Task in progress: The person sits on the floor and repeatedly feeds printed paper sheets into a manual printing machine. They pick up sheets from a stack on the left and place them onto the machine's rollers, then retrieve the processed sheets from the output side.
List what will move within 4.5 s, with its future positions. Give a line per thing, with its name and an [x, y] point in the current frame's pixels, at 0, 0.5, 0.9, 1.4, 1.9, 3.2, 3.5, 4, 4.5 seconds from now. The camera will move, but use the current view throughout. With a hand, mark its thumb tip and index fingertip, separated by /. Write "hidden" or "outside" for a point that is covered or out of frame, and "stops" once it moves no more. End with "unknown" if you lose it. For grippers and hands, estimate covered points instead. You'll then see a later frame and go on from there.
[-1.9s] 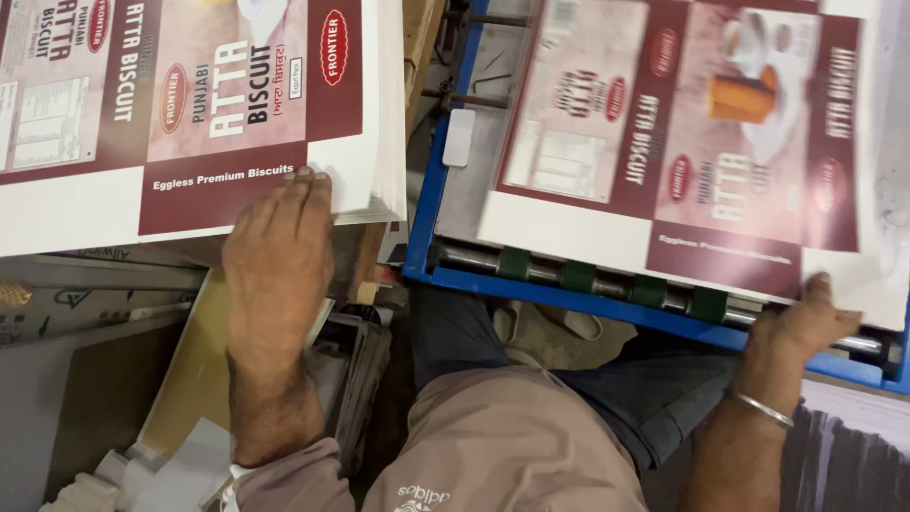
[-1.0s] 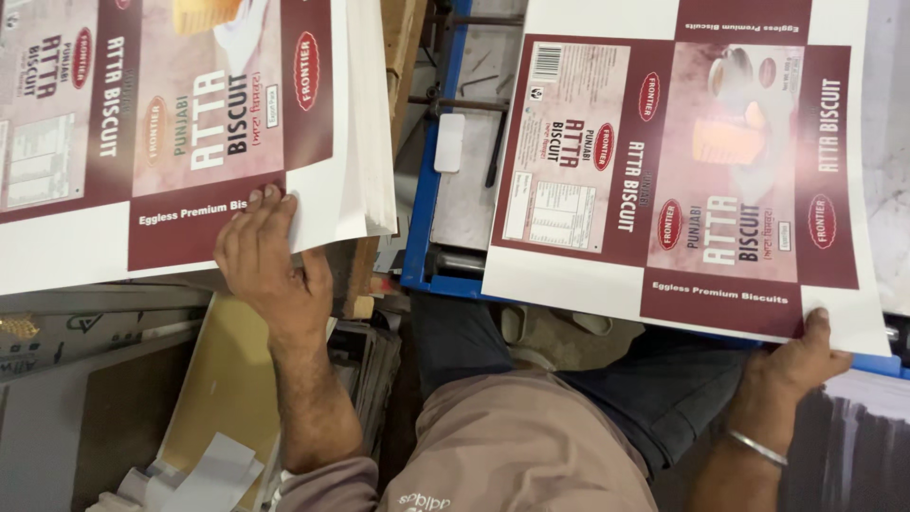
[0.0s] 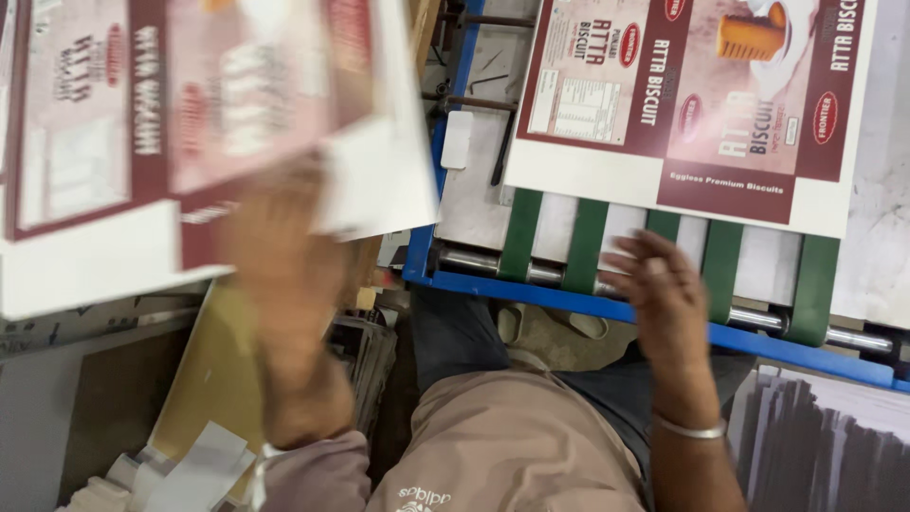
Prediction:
printed biscuit carton sheet: [199, 107] [487, 135] [693, 132] [677, 215] [684, 171] hidden hidden [644, 0] [644, 0]
printed biscuit carton sheet: hidden [107, 133] [185, 116] [183, 103] [194, 110] [499, 154] [626, 169] [657, 197] [670, 206]
printed biscuit carton sheet: hidden hidden hidden hidden hidden [103, 186] [103, 186] [149, 112] [181, 86]
left hand: [325, 233]/[308, 190] [447, 324]/[428, 260] [338, 226]/[326, 180] [342, 216]/[302, 178] [330, 216]/[302, 191] [380, 259]/[333, 199] [316, 202]/[280, 160] [330, 227]/[312, 191] [339, 214]/[310, 185]
right hand: [650, 262]/[639, 233] [703, 224]/[712, 202] [836, 277]/[861, 276] [819, 366]/[831, 354] [820, 312]/[829, 304] [726, 246]/[732, 228] [797, 288]/[798, 277] [790, 344]/[809, 324] [802, 371]/[833, 344]

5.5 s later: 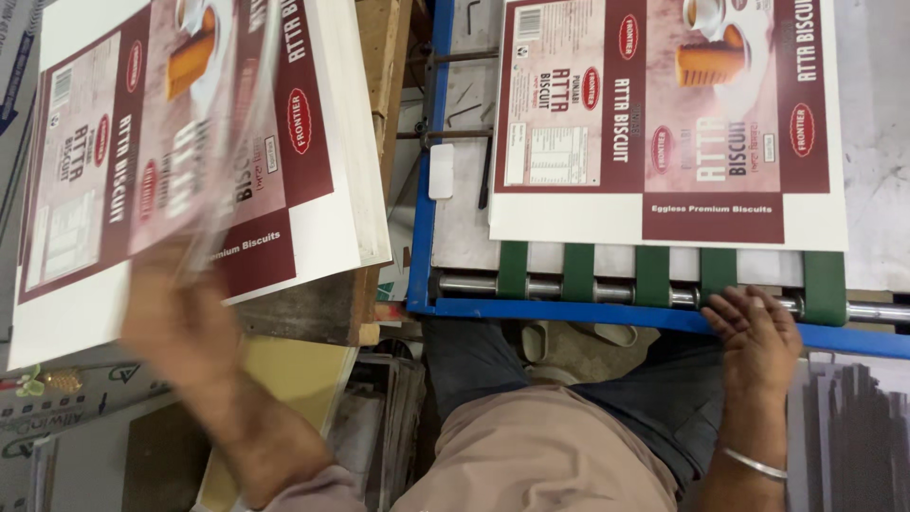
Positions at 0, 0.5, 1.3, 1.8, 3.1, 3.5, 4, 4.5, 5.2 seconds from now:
printed biscuit carton sheet: [142, 156] [276, 173] [676, 139] [651, 201] [640, 66] [640, 66] [640, 66] [640, 66] hidden
printed biscuit carton sheet: [291, 171] [291, 171] [291, 171] [158, 155] [141, 160] [205, 162] [462, 156] [668, 144] [651, 165]
printed biscuit carton sheet: hidden hidden hidden hidden [104, 183] [104, 183] [104, 183] [104, 183] [142, 173]
left hand: [209, 253]/[193, 233] [453, 299]/[443, 256] [308, 265]/[305, 232] [319, 277]/[290, 226] [223, 248]/[211, 227] [359, 282]/[349, 230] [420, 381]/[394, 319] [289, 270]/[285, 239] [291, 280]/[283, 253]
right hand: [757, 298]/[750, 287] [537, 306]/[519, 260] [833, 245]/[855, 236] [815, 351]/[830, 326] [728, 283]/[719, 271] [571, 275]/[558, 242] [707, 220]/[716, 194] [826, 261]/[849, 253] [821, 284]/[835, 278]

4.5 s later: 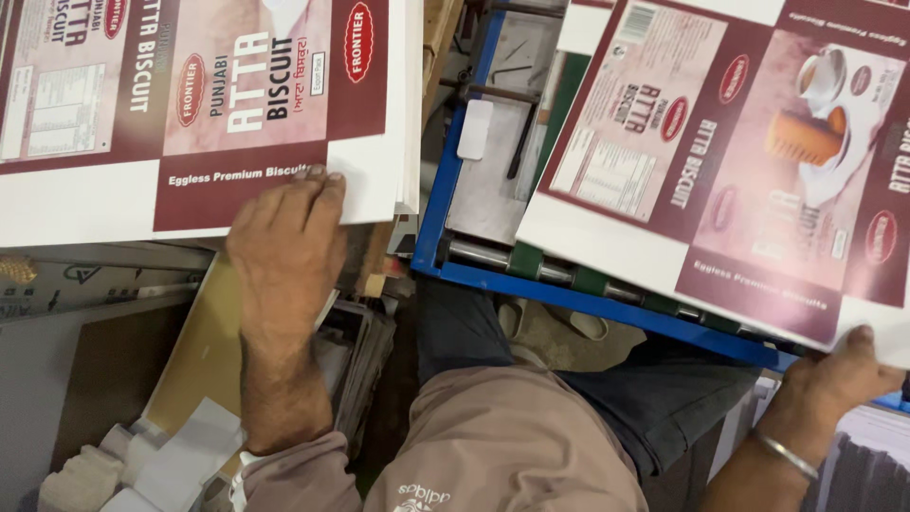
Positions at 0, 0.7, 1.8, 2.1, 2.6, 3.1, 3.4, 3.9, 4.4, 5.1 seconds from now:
printed biscuit carton sheet: [739, 171] [722, 189] [768, 121] [768, 121] [768, 121] [768, 121] hidden hidden hidden hidden
printed biscuit carton sheet: [185, 78] [212, 73] [274, 100] [412, 123] [718, 153] [696, 235] [710, 202] [729, 156] [766, 119] [766, 119]
printed biscuit carton sheet: hidden hidden [16, 122] [16, 122] [16, 122] [187, 69] [205, 72] [205, 79] [186, 89] [440, 179]
left hand: [333, 211]/[339, 179] [331, 221]/[332, 192] [383, 249]/[390, 210] [518, 370]/[510, 292] [320, 205]/[315, 170] [316, 217]/[308, 175] [313, 214]/[313, 183] [324, 218]/[306, 189] [271, 227]/[283, 184] [438, 368]/[427, 299]
right hand: [860, 327]/[885, 324] [850, 349]/[865, 346] [628, 295]/[614, 255] [639, 253]/[642, 226] [856, 305]/[884, 294] [820, 406]/[834, 388] [833, 380]/[846, 368] [807, 317]/[799, 318] [750, 314]/[746, 299] [711, 255]/[721, 225]

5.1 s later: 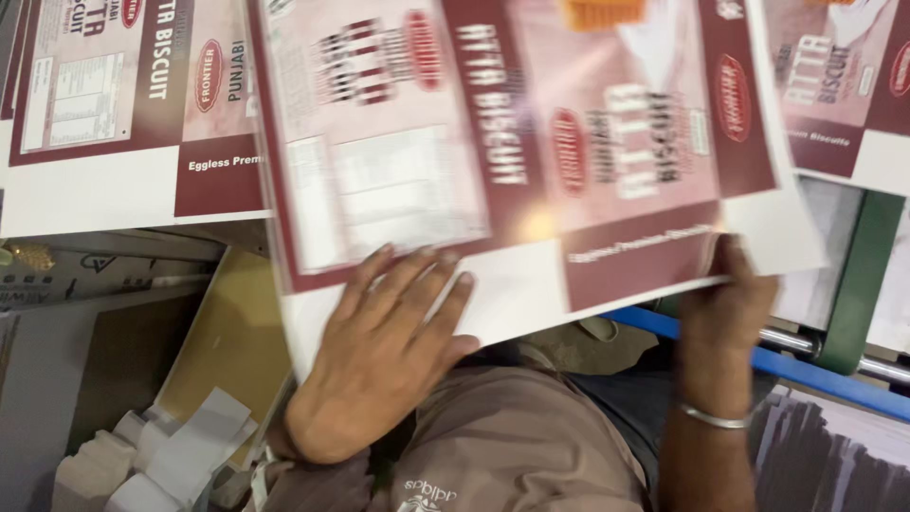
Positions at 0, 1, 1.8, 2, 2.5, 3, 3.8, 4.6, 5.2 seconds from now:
printed biscuit carton sheet: [526, 128] [727, 221] [769, 131] [779, 91] [779, 91] [779, 91] [779, 91] hidden hidden
printed biscuit carton sheet: [149, 78] [233, 51] [239, 53] [237, 59] [255, 64] [558, 115] [721, 213] [755, 141] [850, 70]
printed biscuit carton sheet: hidden hidden hidden hidden [72, 75] [72, 75] [234, 43] [230, 59] [245, 59]
left hand: [473, 344]/[463, 276] [345, 199]/[349, 174] [346, 218]/[346, 181] [291, 195]/[286, 155] [335, 195]/[329, 163] [460, 325]/[451, 267] [367, 224]/[363, 176] [313, 214]/[308, 158] [325, 200]/[330, 157]
right hand: [735, 239]/[745, 210] [825, 398]/[842, 374] [796, 314]/[785, 302] [776, 318]/[765, 304] [657, 267]/[642, 235] [754, 242]/[775, 217] [833, 392]/[858, 369] [813, 308]/[810, 297] [698, 287]/[689, 267]

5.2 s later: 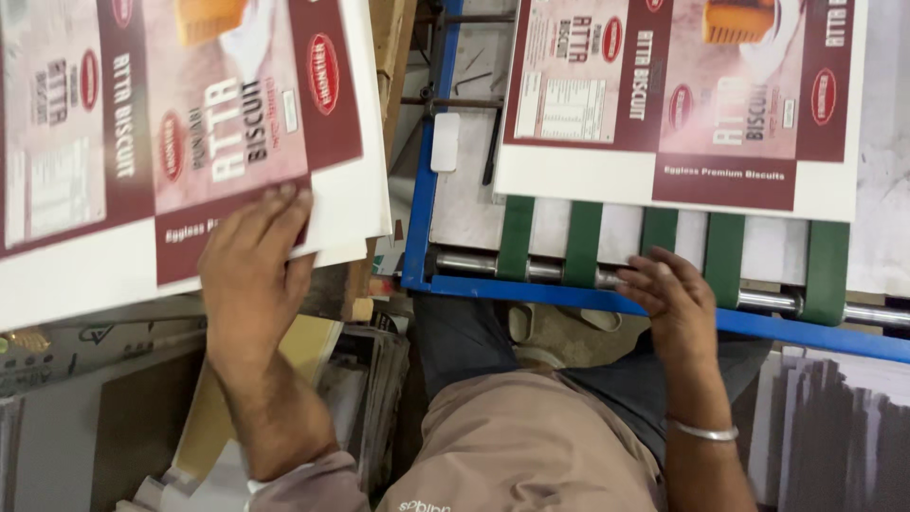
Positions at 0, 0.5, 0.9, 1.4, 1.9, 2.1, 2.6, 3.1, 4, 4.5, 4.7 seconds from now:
printed biscuit carton sheet: [171, 121] [318, 123] [558, 123] [676, 143] [670, 162] [669, 143] [681, 79] [681, 79] [681, 79] [681, 79] hidden
printed biscuit carton sheet: hidden [27, 147] [27, 147] [127, 128] [151, 119] [151, 126] [154, 126] [146, 118] [668, 107] [663, 178] [664, 173]
printed biscuit carton sheet: hidden hidden hidden hidden hidden hidden hidden [326, 166] [326, 166] [144, 123] [147, 121]
left hand: [277, 243]/[273, 202] [515, 320]/[503, 253] [361, 274]/[323, 221] [311, 260]/[298, 211] [298, 263]/[295, 216] [297, 259]/[289, 224] [255, 268]/[237, 222] [227, 220]/[226, 188] [306, 231]/[304, 199] [326, 271]/[302, 221] [291, 238]/[288, 214]
right hand: [662, 265]/[652, 247] [554, 248]/[549, 210] [767, 218]/[785, 192] [838, 293]/[864, 297] [841, 318]/[846, 296] [835, 279]/[855, 270] [749, 273]/[732, 263] [637, 256]/[622, 233] [828, 246]/[858, 239] [815, 335]/[835, 309] [815, 334]/[838, 304]

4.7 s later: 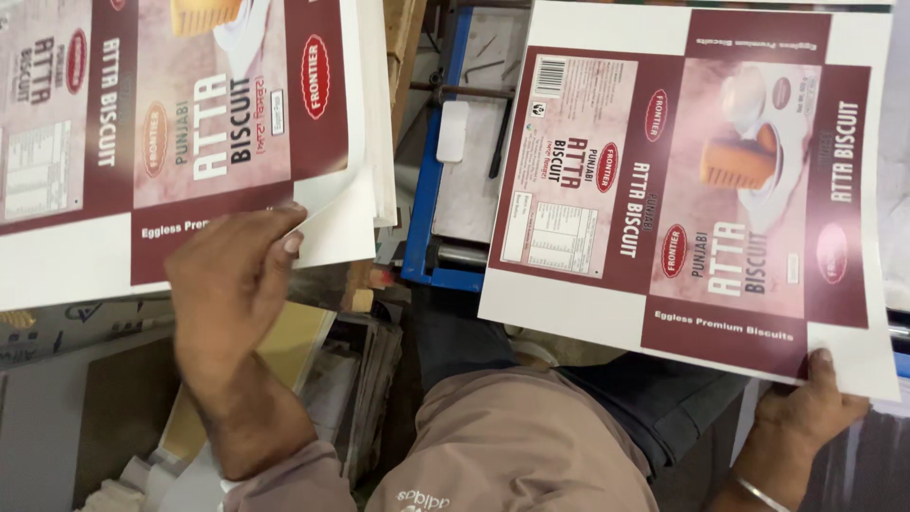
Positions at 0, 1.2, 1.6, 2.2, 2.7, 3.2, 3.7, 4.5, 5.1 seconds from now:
printed biscuit carton sheet: [682, 185] [712, 85] [712, 85] [712, 85] [712, 85] hidden hidden hidden hidden
printed biscuit carton sheet: [149, 107] [139, 120] [346, 153] [690, 132] [675, 217] [685, 163] [706, 119] stops
printed biscuit carton sheet: hidden [328, 212] [328, 212] [328, 212] [133, 123] [141, 131] [126, 124] [502, 132] [697, 138]
printed biscuit carton sheet: hidden hidden hidden hidden hidden hidden hidden [50, 154] [125, 120]
left hand: [295, 233]/[293, 209] [260, 239]/[257, 182] [482, 360]/[460, 285] [304, 246]/[304, 206] [285, 251]/[287, 210] [301, 250]/[282, 218] [238, 288]/[238, 221] [378, 294]/[339, 240] [298, 226]/[297, 206]
right hand: [820, 354]/[847, 326] [642, 266]/[631, 244] [622, 240]/[629, 202] [851, 278]/[869, 269] [821, 378]/[840, 356] [828, 300]/[834, 288] [724, 295]/[713, 283] [723, 237]/[740, 211] [832, 299]/[865, 289]

